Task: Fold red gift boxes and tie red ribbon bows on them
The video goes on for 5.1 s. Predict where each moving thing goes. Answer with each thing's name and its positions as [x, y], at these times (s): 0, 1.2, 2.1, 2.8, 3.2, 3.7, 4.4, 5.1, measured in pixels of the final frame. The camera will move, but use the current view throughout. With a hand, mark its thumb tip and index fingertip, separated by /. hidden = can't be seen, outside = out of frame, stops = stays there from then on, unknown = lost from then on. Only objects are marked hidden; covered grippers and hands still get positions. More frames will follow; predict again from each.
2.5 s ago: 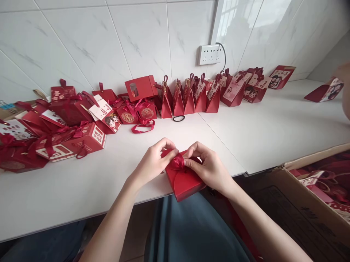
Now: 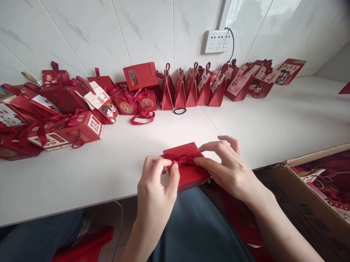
red gift box with red ribbon bow: [185, 167] [185, 172] [186, 171] [187, 170] [188, 174] [188, 171] [190, 172] [191, 173]
left hand: [173, 165]/[174, 170] [171, 162]/[169, 176] [168, 163]/[167, 177] [170, 161]/[170, 177] [172, 166]/[170, 180] [172, 168]/[183, 169] [173, 166]/[187, 158] [173, 168]/[192, 158]
right hand: [208, 158]/[194, 160] [195, 175]/[196, 179] [197, 163]/[207, 176] [213, 148]/[215, 158] [173, 157]/[179, 162] [193, 142]/[198, 153] [209, 166]/[213, 173] [190, 134]/[194, 140]

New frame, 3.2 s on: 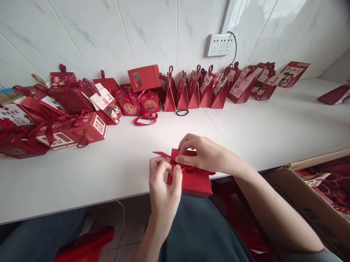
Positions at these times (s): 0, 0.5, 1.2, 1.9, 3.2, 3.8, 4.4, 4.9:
left hand: [175, 166]/[173, 180] [175, 168]/[186, 169] [176, 167]/[189, 159] [176, 169]/[195, 158] [177, 170]/[175, 172] [175, 168]/[174, 175] [178, 170]/[166, 185] [175, 168]/[167, 183]
right hand: [176, 157]/[182, 162] [196, 143]/[201, 154] [212, 166]/[216, 174] [193, 135]/[197, 141] [203, 165]/[203, 157] [193, 166]/[186, 166] [205, 161]/[222, 179] [212, 158]/[221, 174]

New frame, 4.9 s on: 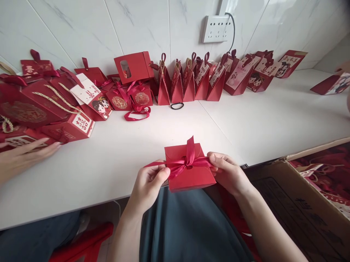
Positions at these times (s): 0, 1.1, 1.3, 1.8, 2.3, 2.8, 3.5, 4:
left hand: [169, 167]/[161, 183] [161, 170]/[163, 183] [168, 153]/[169, 150] [178, 191]/[184, 193] [181, 159]/[192, 159] [182, 166]/[192, 159] [182, 166]/[191, 161] [183, 166]/[191, 162]
right hand: [209, 155]/[218, 171] [220, 161]/[223, 143] [207, 183]/[209, 159] [206, 155]/[200, 157] [208, 167]/[208, 173] [210, 170]/[200, 172] [207, 174]/[201, 176] [199, 194]/[202, 201]

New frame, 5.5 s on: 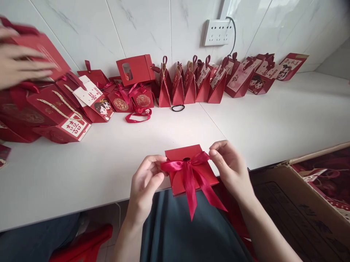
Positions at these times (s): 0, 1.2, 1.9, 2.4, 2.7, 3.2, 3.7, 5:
left hand: [163, 170]/[165, 161] [156, 157]/[157, 169] [166, 162]/[160, 178] [160, 158]/[161, 169] [181, 160]/[189, 159] [185, 156]/[190, 158] [189, 160]/[188, 160] [163, 146]/[162, 152]
right hand: [209, 149]/[209, 154] [220, 149]/[211, 151] [209, 148]/[212, 164] [225, 147]/[217, 158] [183, 218]/[183, 177] [198, 191]/[187, 189] [229, 193]/[217, 187] [224, 139]/[223, 160]

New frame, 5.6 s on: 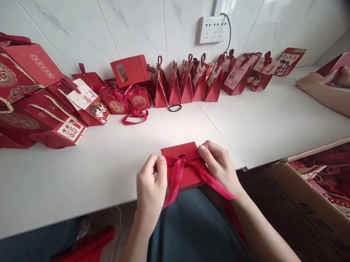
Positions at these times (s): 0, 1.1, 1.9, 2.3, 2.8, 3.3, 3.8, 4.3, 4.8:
red gift box with red ribbon bow: [183, 165] [181, 165] [183, 161] [186, 162] [197, 163] [204, 167] [212, 162] [270, 150] outside
left hand: [161, 159]/[155, 177] [160, 153]/[154, 170] [158, 151]/[159, 156] [166, 149]/[164, 161] [201, 184]/[210, 188] [210, 194]/[223, 199] [172, 149]/[170, 158] [202, 167]/[195, 152] [209, 165]/[206, 152]
right hand: [200, 145]/[205, 162] [183, 188]/[176, 187] [199, 222]/[193, 214] [194, 183]/[196, 132] [195, 173]/[227, 142] [202, 178]/[238, 147] [212, 175]/[251, 141] [306, 148]/[249, 147] unknown

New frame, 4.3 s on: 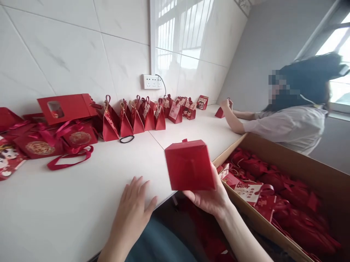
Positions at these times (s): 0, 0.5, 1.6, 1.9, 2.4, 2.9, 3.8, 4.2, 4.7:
red gift box with red ribbon bow: [189, 166] [265, 176] [154, 204] [157, 204] [155, 201] [158, 201] [158, 207] [154, 203] [146, 199]
left hand: [154, 196]/[149, 183] [160, 192]/[157, 179] [148, 211]/[124, 180] [150, 208]/[129, 181] [144, 209]/[116, 185] [152, 203]/[133, 186] [151, 208]/[133, 177] [145, 206]/[135, 184] [147, 206]/[136, 187]
right hand: [204, 160]/[180, 167] [299, 174]/[267, 174] [177, 188]/[165, 195] [179, 189]/[166, 194] [177, 186]/[162, 190] [176, 208]/[185, 161] [166, 204]/[165, 181] [166, 199]/[164, 184] [162, 203]/[162, 177]

